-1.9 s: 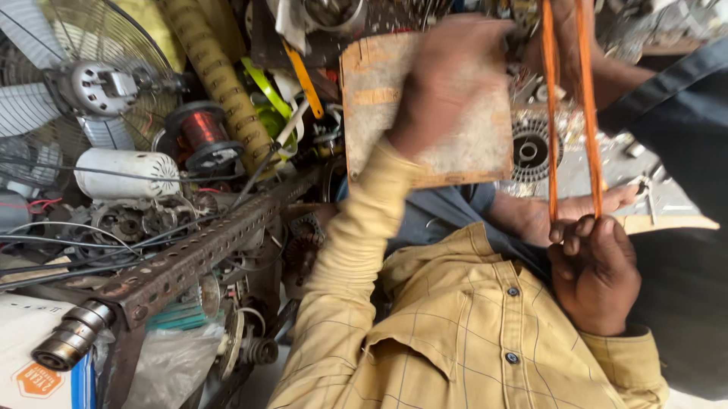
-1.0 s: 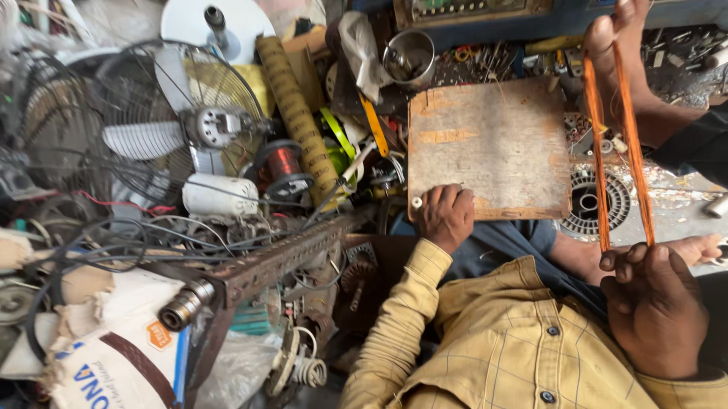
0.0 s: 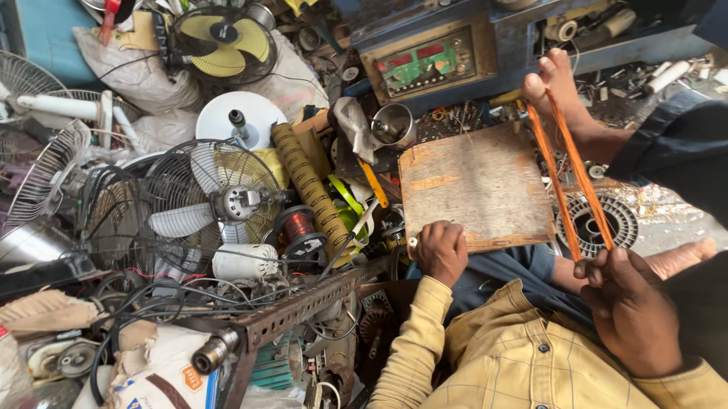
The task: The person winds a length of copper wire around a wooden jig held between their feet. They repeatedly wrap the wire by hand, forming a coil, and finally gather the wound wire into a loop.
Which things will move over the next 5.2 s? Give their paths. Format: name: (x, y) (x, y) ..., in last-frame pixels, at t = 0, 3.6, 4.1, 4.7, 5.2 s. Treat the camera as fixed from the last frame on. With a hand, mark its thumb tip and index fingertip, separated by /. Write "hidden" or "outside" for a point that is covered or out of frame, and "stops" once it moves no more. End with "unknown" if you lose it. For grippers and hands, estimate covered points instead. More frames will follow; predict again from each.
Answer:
copper wire coil: (570, 176) (586, 182) (588, 176) (582, 171) (571, 157)
right hand: (623, 250)/(604, 266) (650, 256)/(624, 272) (657, 254)/(631, 265) (655, 251)/(629, 269) (658, 246)/(623, 253)

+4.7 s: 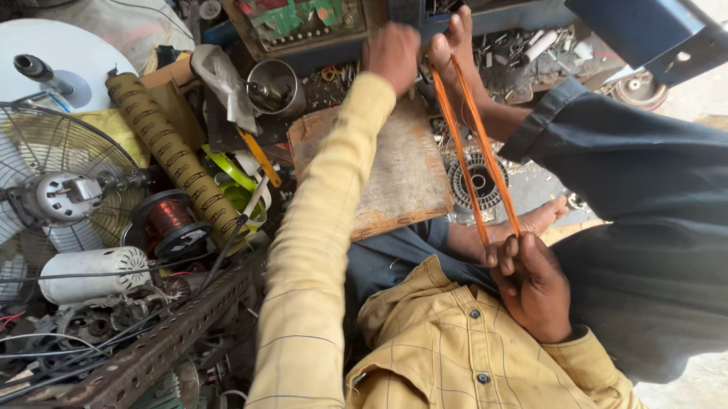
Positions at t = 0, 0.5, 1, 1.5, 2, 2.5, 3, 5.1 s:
left hand: (412, 40)/(410, 40) (533, 238)/(518, 217) (431, 31)/(419, 36) (502, 310)/(496, 300) (428, 26)/(418, 27) (522, 319)/(516, 315) (442, 22)/(425, 20) unknown

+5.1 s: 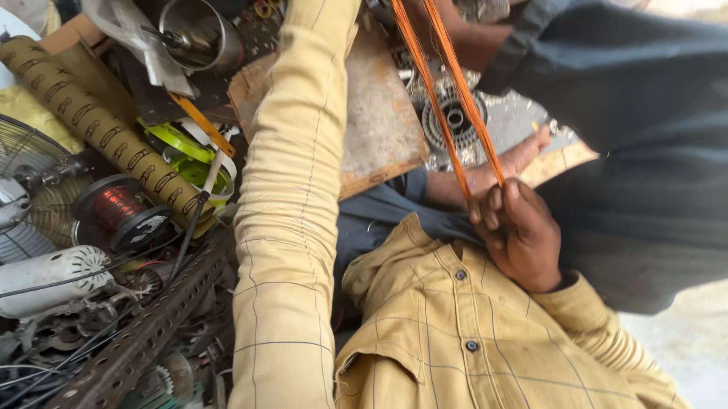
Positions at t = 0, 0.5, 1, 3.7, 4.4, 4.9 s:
copper wire coil: (448, 93) (455, 108) (453, 95) (445, 87) (447, 111) (451, 92)

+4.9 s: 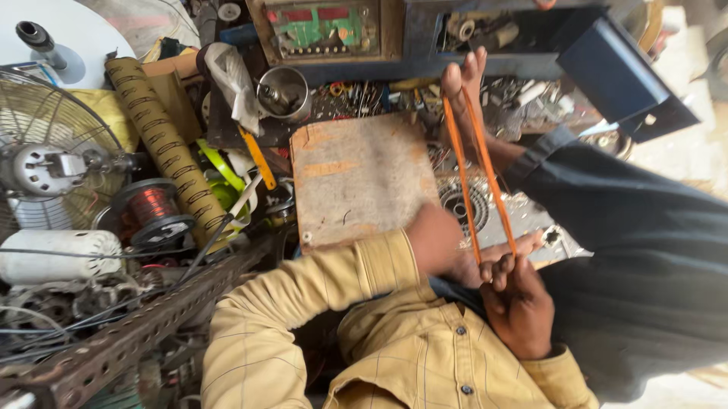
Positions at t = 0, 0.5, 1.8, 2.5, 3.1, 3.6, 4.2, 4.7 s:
copper wire coil: (479, 176) (477, 178) (479, 176) (474, 176) (478, 178) (476, 179) (486, 203) (472, 177)
left hand: (447, 241)/(448, 240) (424, 178)/(424, 146) (451, 57)/(443, 57) (442, 61)/(438, 60) (470, 316)/(466, 311) (451, 64)/(439, 68) (516, 155)/(512, 142) (443, 206)/(437, 208)

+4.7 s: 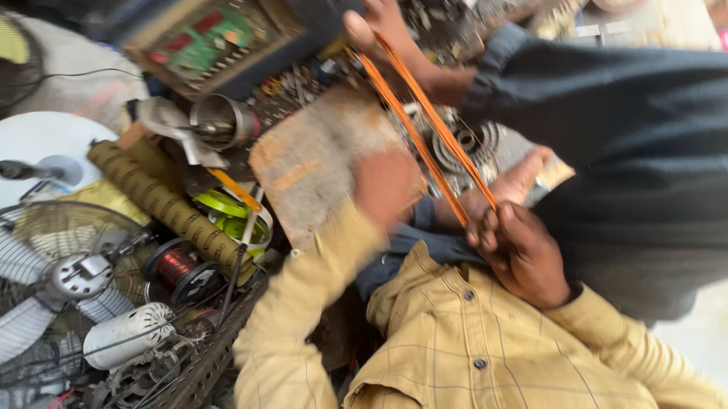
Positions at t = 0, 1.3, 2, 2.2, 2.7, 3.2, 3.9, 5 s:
copper wire coil: (423, 127) (413, 128) (423, 128) (417, 121) (428, 134) (424, 134) (419, 146) (425, 140)
left hand: (410, 168)/(406, 172) (475, 206)/(468, 202) (416, 206)/(412, 207) (503, 201)/(476, 184) (391, 160)/(388, 161) outside (464, 133)/(449, 127) outside/(349, 6)
right hand: (509, 207)/(493, 232) (505, 211)/(482, 231) (508, 204)/(493, 225) (511, 206)/(488, 232) (510, 208)/(492, 228) (497, 208)/(487, 233) (494, 215)/(483, 240) (503, 208)/(488, 229)

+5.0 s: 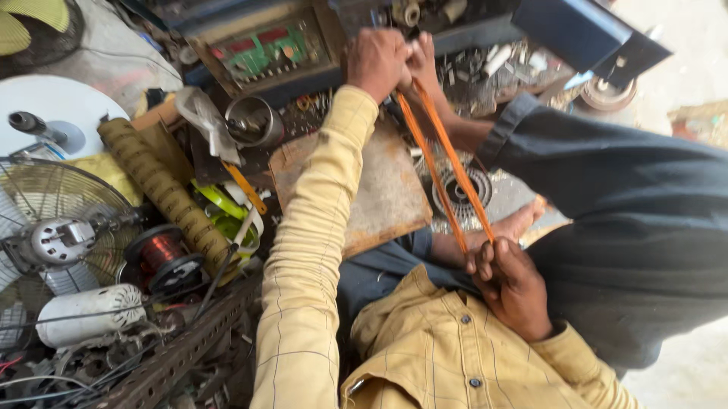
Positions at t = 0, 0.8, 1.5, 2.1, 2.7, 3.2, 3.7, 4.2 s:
copper wire coil: (445, 168) (447, 186) (444, 155) (450, 169) (448, 169) (444, 170) (447, 162) (434, 153)
left hand: (410, 35)/(399, 46) (474, 139)/(460, 122) (517, 258)/(520, 240) (399, 138)/(388, 132) (430, 45)/(417, 42) (458, 286)/(449, 283) (393, 51)/(386, 48) (506, 246)/(500, 238)

